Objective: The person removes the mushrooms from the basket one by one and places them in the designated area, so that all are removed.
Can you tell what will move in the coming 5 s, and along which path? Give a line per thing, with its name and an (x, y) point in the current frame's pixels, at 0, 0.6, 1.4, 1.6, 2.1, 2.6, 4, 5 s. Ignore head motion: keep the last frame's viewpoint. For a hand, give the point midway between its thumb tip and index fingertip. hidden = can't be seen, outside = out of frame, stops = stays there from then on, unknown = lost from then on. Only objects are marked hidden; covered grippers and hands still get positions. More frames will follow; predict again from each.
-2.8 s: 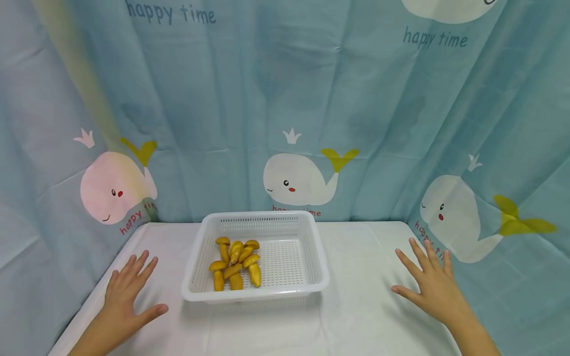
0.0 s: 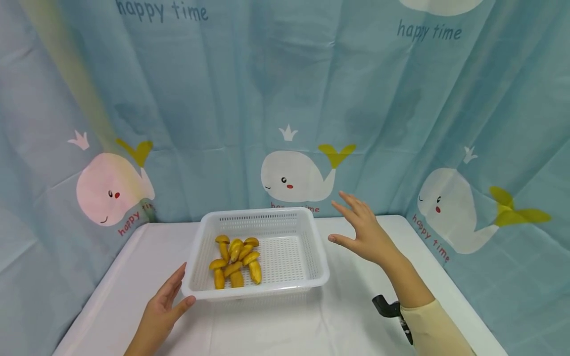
right hand: (326, 222) (295, 207) (262, 194) (255, 198) (245, 217) (241, 225) (244, 245) (242, 243)

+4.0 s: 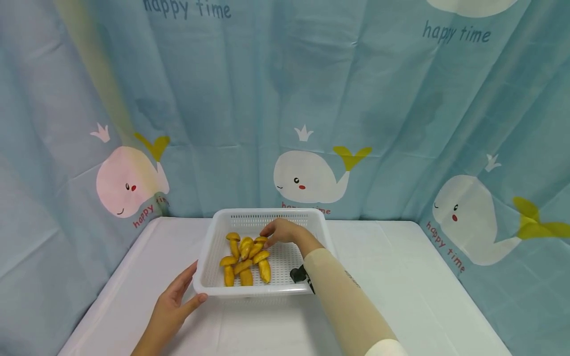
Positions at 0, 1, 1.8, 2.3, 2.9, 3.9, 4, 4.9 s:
yellow mushroom: (257, 246) (256, 245) (264, 237) (277, 230) (314, 225) (344, 234) (345, 236) (347, 252)
right hand: (255, 243) (254, 241) (259, 228) (272, 220) (310, 215) (341, 224) (342, 225) (345, 241)

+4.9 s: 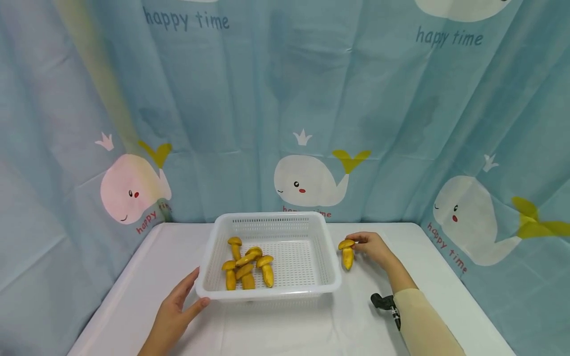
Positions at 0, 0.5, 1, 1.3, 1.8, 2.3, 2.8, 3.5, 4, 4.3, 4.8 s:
right hand: (345, 244) (345, 246) (348, 249) (354, 245) (354, 230) (340, 217) (320, 208) (289, 208) (268, 213) (258, 221) (250, 231)

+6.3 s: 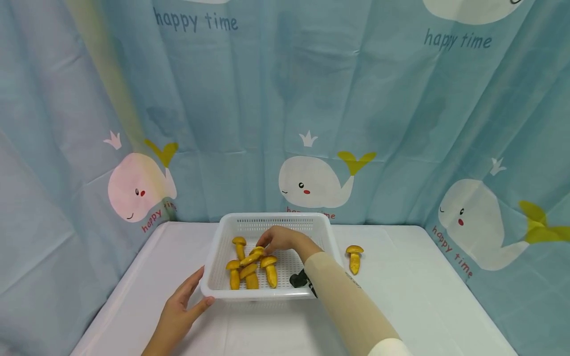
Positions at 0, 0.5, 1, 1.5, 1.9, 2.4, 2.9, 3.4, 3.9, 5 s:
yellow mushroom: (254, 256) (260, 253) (260, 242) (268, 235) (277, 233) (293, 239) (318, 251) (338, 259) (352, 264) (377, 252)
right hand: (254, 254) (254, 248) (255, 236) (262, 226) (272, 222) (289, 227) (316, 239) (338, 248) (351, 251) (378, 242)

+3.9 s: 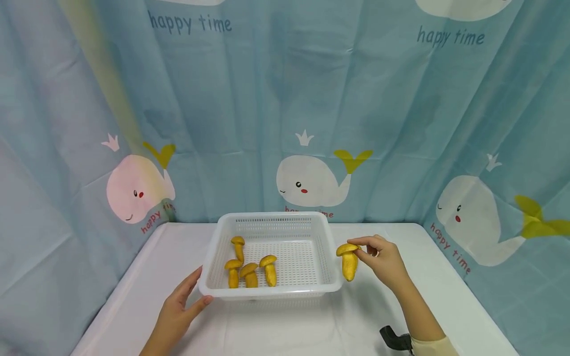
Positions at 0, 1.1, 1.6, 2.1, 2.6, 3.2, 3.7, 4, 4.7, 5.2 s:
yellow mushroom: (348, 261) (376, 249) (384, 249) (384, 251) (380, 252) (378, 256) stops
right hand: (348, 248) (375, 240) (384, 240) (383, 243) (380, 246) (377, 248) (378, 249) (378, 250) (384, 238) (369, 222)

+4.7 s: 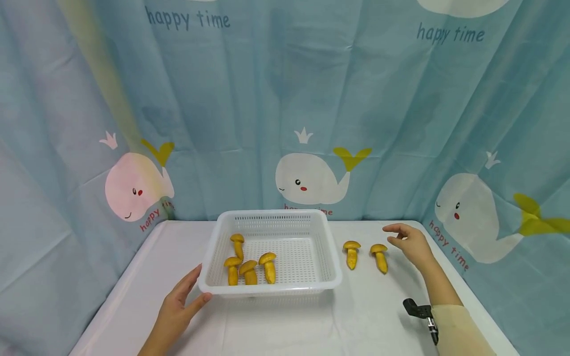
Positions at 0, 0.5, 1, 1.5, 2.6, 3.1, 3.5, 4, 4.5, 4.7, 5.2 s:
right hand: (383, 235) (368, 220) (349, 210) (327, 204) (283, 203) (261, 209) (249, 213) (234, 226) (231, 233) (232, 235) (232, 239)

